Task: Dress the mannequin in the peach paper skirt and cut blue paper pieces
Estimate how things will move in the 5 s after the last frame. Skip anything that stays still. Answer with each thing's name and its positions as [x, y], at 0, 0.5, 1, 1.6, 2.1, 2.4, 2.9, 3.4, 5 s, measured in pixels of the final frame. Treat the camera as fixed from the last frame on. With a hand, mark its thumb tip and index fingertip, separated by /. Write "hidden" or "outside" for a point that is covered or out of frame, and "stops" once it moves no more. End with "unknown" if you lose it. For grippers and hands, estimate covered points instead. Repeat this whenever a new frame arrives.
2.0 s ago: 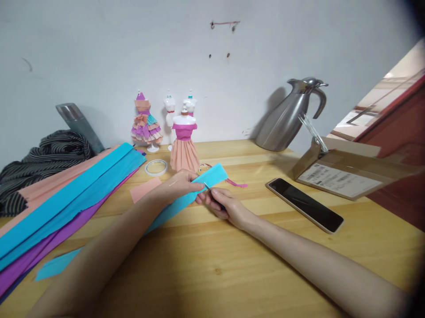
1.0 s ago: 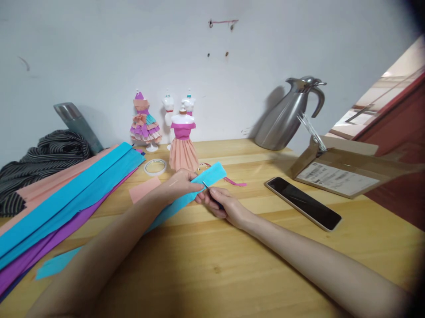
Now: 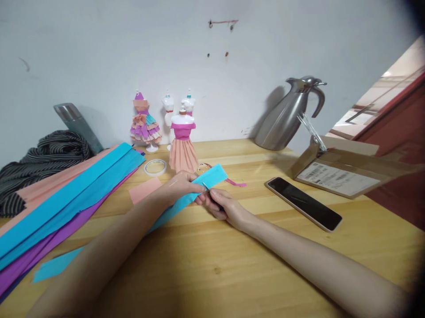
left hand: [207, 192]/[206, 196] [206, 192]/[207, 196] [206, 192]/[207, 197] [208, 191]/[207, 196] [209, 192]/[206, 197] [210, 193]/[206, 197] [204, 182]/[188, 187] [203, 181]/[190, 186] unknown
right hand: [209, 188]/[203, 202] [209, 188]/[203, 202] [209, 189]/[212, 204] [210, 189]/[216, 205] [211, 190]/[216, 205] [211, 190]/[216, 206] [210, 188]/[215, 205] [210, 188]/[213, 204] [211, 187]/[205, 197]

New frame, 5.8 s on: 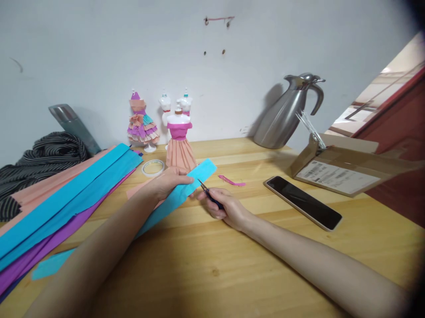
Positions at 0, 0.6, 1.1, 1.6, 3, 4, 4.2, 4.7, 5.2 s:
left hand: [198, 181]/[195, 186] [199, 185]/[197, 191] [202, 189]/[201, 194] [200, 190]/[201, 197] [200, 190]/[199, 196] [200, 189]/[197, 194] [200, 189]/[197, 193] [201, 189]/[195, 193] [201, 185]/[188, 191]
right hand: [208, 189]/[201, 199] [209, 189]/[201, 200] [208, 190]/[207, 204] [208, 190]/[206, 203] [209, 190]/[206, 202] stops

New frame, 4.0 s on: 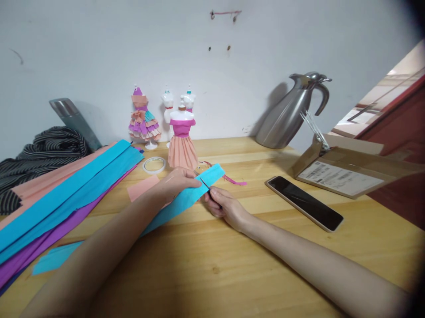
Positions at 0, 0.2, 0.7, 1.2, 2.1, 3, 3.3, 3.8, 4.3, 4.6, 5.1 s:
left hand: [202, 187]/[198, 191] [202, 186]/[199, 191] [203, 187]/[197, 191] [203, 183]/[190, 189] [201, 180]/[192, 187] [202, 183]/[196, 190] [202, 188]/[193, 194] [205, 188]/[197, 194] stops
right hand: [210, 188]/[209, 201] [210, 188]/[209, 201] [210, 189]/[210, 201] [209, 190]/[211, 202] [210, 187]/[206, 200] [210, 188]/[206, 200] [210, 189]/[213, 205] [210, 190]/[216, 204] stops

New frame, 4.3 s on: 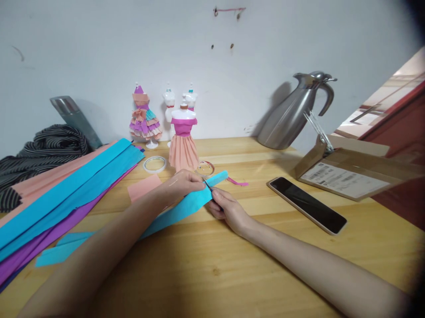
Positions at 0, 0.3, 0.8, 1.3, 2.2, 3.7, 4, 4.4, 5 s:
long light-blue paper strip: [167, 218] [167, 218] [167, 219] [165, 217] [124, 198] [117, 215] stops
small blue-handled thread snips: [212, 192] [213, 192] [213, 191] [216, 194] [234, 180] [216, 186] [219, 190] [221, 188] [229, 183]
small light-blue paper piece: hidden hidden hidden [220, 182] [215, 187] [203, 200] [205, 199] [205, 199] [201, 193]
left hand: [208, 188]/[198, 194] [207, 188]/[201, 195] [207, 188]/[200, 195] [208, 185]/[197, 192] [116, 135]/[110, 133] [207, 201]/[205, 199] [209, 202]/[207, 203] [207, 200]/[205, 204] [201, 197]/[200, 203]
right hand: [212, 190]/[218, 202] [212, 190]/[218, 203] [213, 191]/[218, 203] [217, 193]/[214, 206] [224, 186]/[218, 181] [212, 190]/[224, 202] [204, 200]/[217, 203] [208, 197]/[221, 202] [214, 189]/[219, 192]

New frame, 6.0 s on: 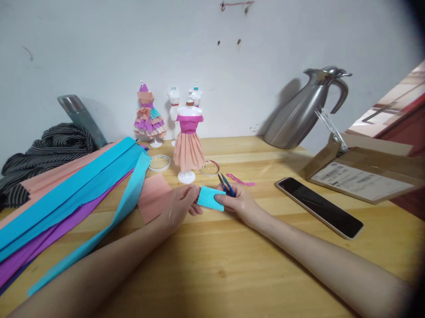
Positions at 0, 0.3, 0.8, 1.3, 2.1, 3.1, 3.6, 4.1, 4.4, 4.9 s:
small blue-handled thread snips: [226, 185] [225, 184] [223, 191] [226, 186] [228, 183] [220, 190] [216, 207] [217, 206] [226, 201] [223, 189]
small light-blue paper piece: [211, 198] [211, 196] [205, 199] [205, 193] [207, 198] [210, 206] [208, 219] [209, 214] [208, 208] [209, 199]
left hand: [200, 184]/[202, 199] [209, 195]/[204, 204] [210, 196]/[206, 204] [203, 189]/[199, 201] [206, 200]/[203, 205] [214, 208]/[208, 208] [206, 216]/[208, 222] [211, 217]/[216, 213] [219, 213]/[211, 210] [219, 200]/[214, 202]
right hand: [214, 197]/[221, 199] [215, 194]/[219, 196] [210, 202]/[215, 205] [213, 194]/[220, 195] [213, 196]/[219, 194] [213, 205]/[219, 199] [214, 214]/[218, 215] [214, 211]/[217, 213] [213, 201]/[219, 203] [212, 201]/[218, 199]

